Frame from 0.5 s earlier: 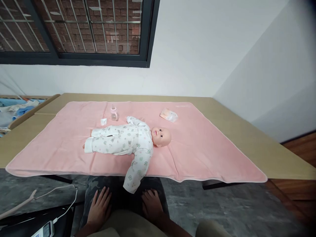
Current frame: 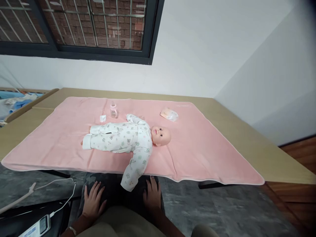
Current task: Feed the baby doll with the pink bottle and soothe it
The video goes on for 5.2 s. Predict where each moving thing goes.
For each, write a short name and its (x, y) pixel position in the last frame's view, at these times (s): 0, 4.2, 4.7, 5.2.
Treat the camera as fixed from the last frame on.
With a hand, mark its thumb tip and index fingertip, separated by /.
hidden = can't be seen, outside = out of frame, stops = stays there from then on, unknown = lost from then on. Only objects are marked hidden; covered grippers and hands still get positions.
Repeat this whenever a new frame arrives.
left hand: (103, 198)/(104, 187) (105, 170)/(104, 168) (104, 171)/(105, 170) (102, 171)/(99, 173)

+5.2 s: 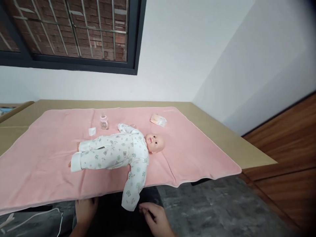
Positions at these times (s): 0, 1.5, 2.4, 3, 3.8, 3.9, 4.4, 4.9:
right hand: (144, 209)/(137, 208) (152, 151)/(152, 153) stops

